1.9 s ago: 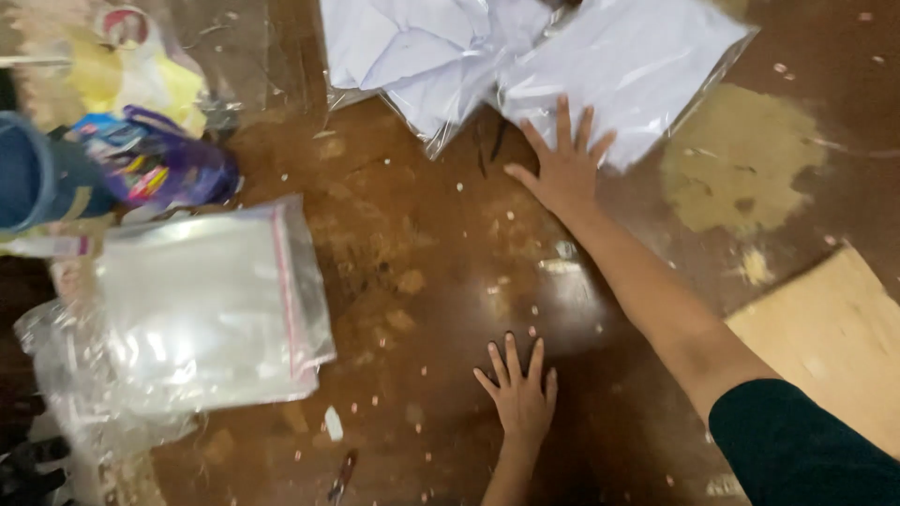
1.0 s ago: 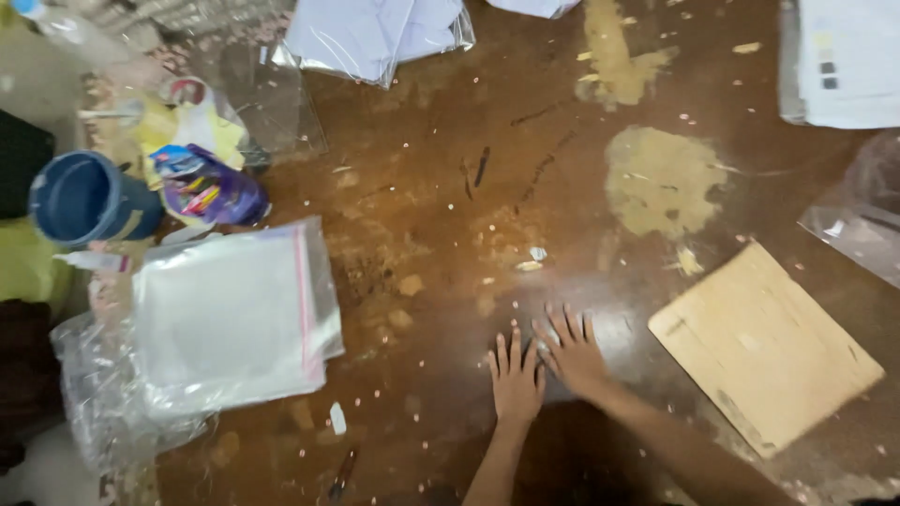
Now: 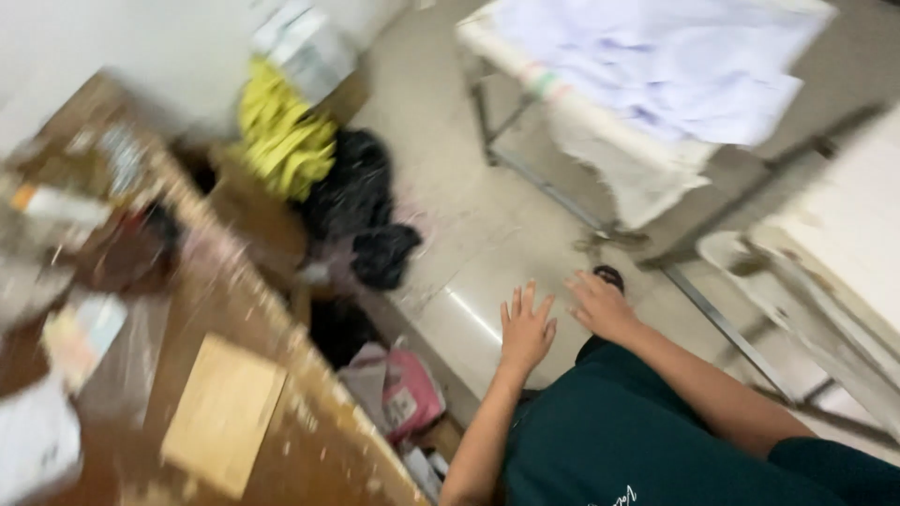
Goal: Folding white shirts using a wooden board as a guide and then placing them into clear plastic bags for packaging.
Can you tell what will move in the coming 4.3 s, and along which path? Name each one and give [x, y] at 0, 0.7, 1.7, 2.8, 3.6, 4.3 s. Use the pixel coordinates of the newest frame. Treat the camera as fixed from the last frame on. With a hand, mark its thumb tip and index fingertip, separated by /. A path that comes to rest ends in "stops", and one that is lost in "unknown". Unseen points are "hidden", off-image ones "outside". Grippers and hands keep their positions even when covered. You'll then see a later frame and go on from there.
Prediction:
white short-sleeved shirt: hidden [659, 111] [648, 156] [403, 353] outside [350, 496]
left hand: [552, 320]/[552, 296] [583, 34]/[585, 30] [541, 140]/[542, 127] outside/[363, 504] outside outside
right hand: [570, 308]/[564, 284] [737, 67]/[728, 63] [712, 127]/[688, 132] [352, 292]/[347, 289] outside outside

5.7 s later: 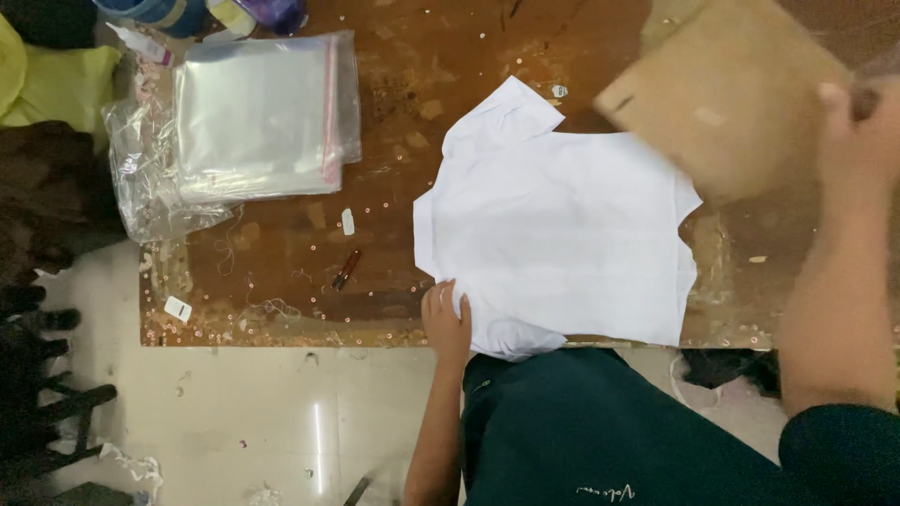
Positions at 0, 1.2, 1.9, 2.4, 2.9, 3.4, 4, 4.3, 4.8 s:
white short-sleeved shirt: [555, 232] [573, 228] [573, 228] [583, 244] [579, 218] [580, 214] [577, 206] [572, 212] [570, 221]
left hand: [462, 297]/[453, 282] [404, 270]/[401, 263] [471, 380]/[469, 371] [500, 372]/[492, 358] [487, 259]/[490, 258] [506, 314]/[504, 286] [490, 263]/[488, 248] [471, 156]/[460, 136] [479, 138]/[473, 137]

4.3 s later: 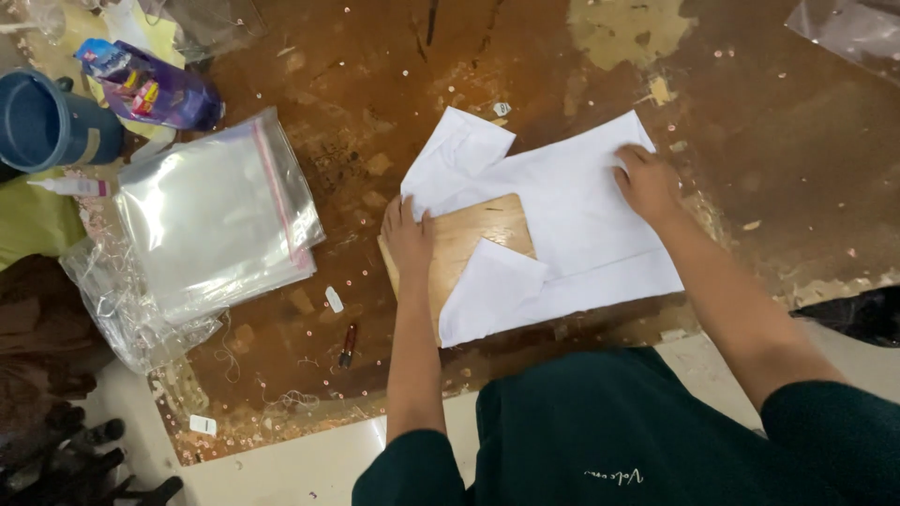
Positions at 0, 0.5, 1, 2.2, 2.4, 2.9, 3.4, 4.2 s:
white short-sleeved shirt: [548, 225] [549, 236] [553, 255] [548, 256] [554, 260] [545, 254] [545, 250] [486, 276]
wooden folding board: [458, 260] [458, 260] [458, 260] [458, 260] [458, 260] [458, 260] [458, 260] [416, 287]
left hand: [428, 216]/[411, 199] [431, 195]/[424, 193] [436, 274]/[438, 272] [458, 252]/[436, 232] [466, 263]/[441, 244] [667, 332]/[666, 305] [686, 300]/[682, 295] [439, 369]/[442, 364]
right hand: [616, 171]/[617, 157] [607, 161]/[605, 153] [628, 216]/[624, 203] [591, 207]/[608, 176] [617, 221]/[643, 190] [645, 200]/[653, 171] [644, 184]/[651, 174] [420, 247]/[429, 244]

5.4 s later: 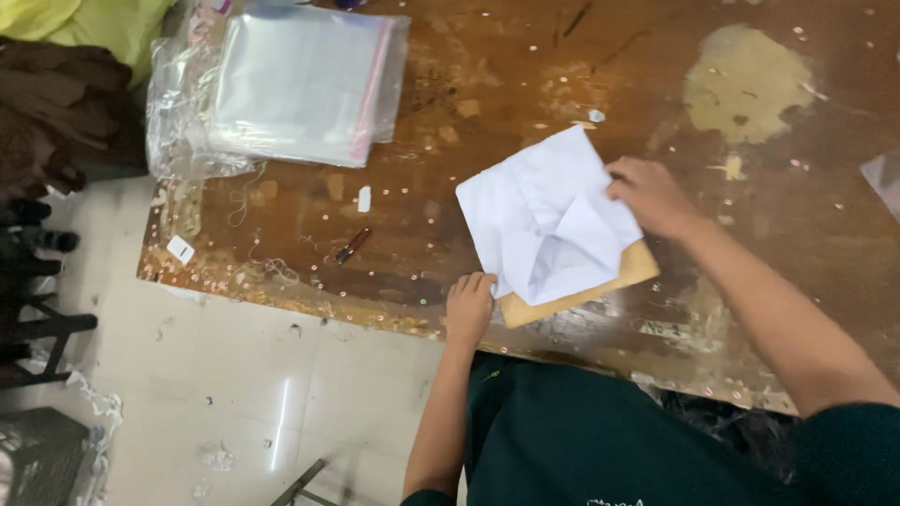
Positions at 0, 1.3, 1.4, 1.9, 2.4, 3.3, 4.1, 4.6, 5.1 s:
white short-sleeved shirt: [546, 218] [551, 200] [549, 206] [564, 213] [568, 248] [584, 232] [500, 194] [513, 197] [525, 218]
wooden folding board: [584, 291] [576, 281] [574, 296] [716, 368] [747, 240] stops
clear plastic bag: hidden hidden hidden hidden hidden hidden [290, 52] [290, 54] [336, 94]
left hand: [484, 289]/[493, 283] [550, 236]/[551, 212] [557, 233]/[556, 207] [572, 247]/[576, 225] [550, 282]/[499, 254] [582, 272]/[586, 249] [356, 105]/[352, 99] [349, 106]/[342, 99] [414, 150]/[414, 148]
right hand: [615, 195]/[605, 186] [575, 287]/[573, 292] [582, 302]/[580, 306] [749, 434]/[749, 432] [642, 259]/[660, 247] [570, 234]/[573, 241] [496, 192]/[507, 201] [509, 197]/[518, 209] [520, 220]/[528, 233]

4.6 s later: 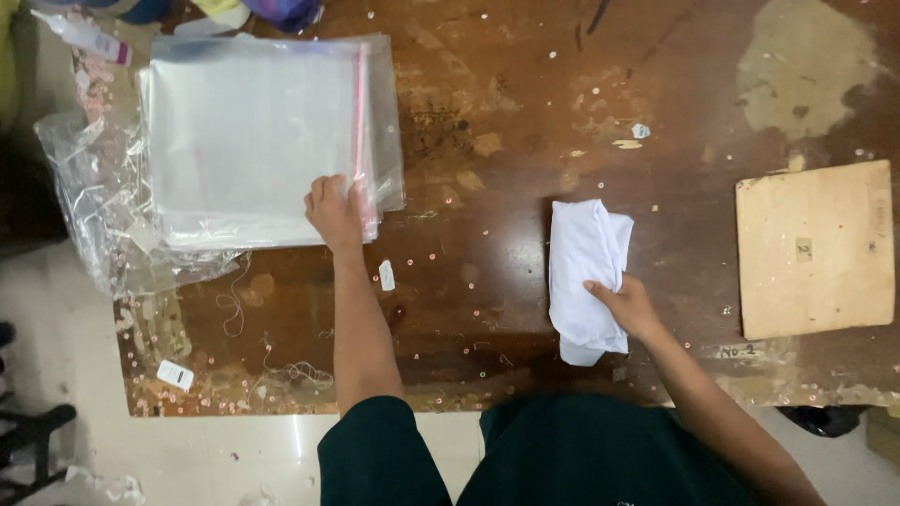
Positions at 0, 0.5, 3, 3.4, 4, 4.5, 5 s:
white short-sleeved shirt: [588, 278] [606, 301] [687, 338] [688, 330] [734, 305] [676, 297] [665, 265]
clear plastic bag: [264, 143] [349, 198] [686, 330] [689, 327] [737, 301] [676, 297] [662, 273]
left hand: [353, 188]/[343, 183] [459, 244]/[459, 241] [677, 406]/[675, 380] [652, 392]/[619, 365] [788, 384]/[787, 348] [670, 422]/[627, 375] [605, 377]/[595, 364]
right hand: [586, 283]/[593, 289] [603, 308]/[611, 316] [617, 414]/[621, 382] [633, 414]/[620, 383] [685, 352]/[669, 333] [690, 375]/[686, 367] [671, 397]/[673, 378]

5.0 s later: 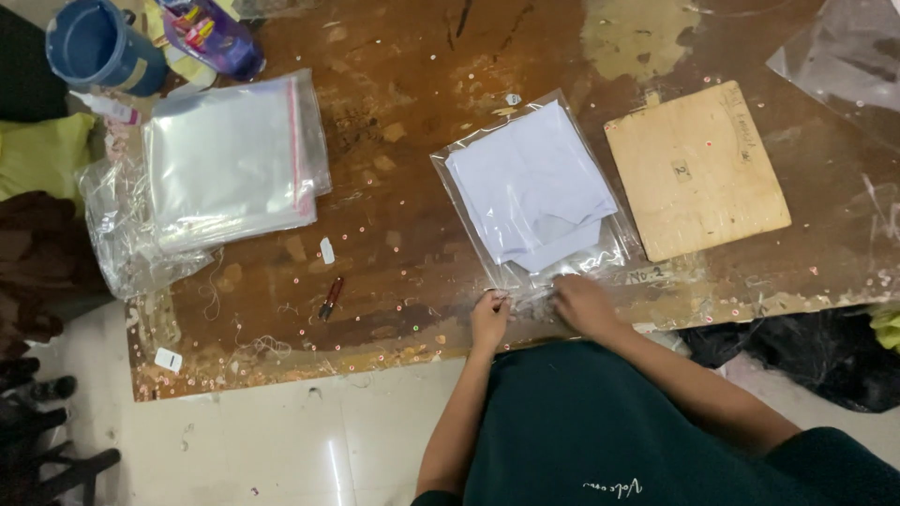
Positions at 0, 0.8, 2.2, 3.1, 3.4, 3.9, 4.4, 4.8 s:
white short-sleeved shirt: [530, 186] [528, 194] [520, 205] hidden hidden hidden hidden hidden
left hand: [509, 301]/[504, 293] [463, 285]/[472, 292] [525, 289]/[524, 274] [554, 280]/[556, 276] [545, 315]/[542, 289] [601, 435]/[620, 420] outside outside
right hand: [553, 299]/[554, 283] [786, 248]/[786, 253] [564, 242]/[572, 223] [534, 192]/[530, 184] [550, 275]/[551, 268] [636, 423]/[640, 412] outside outside

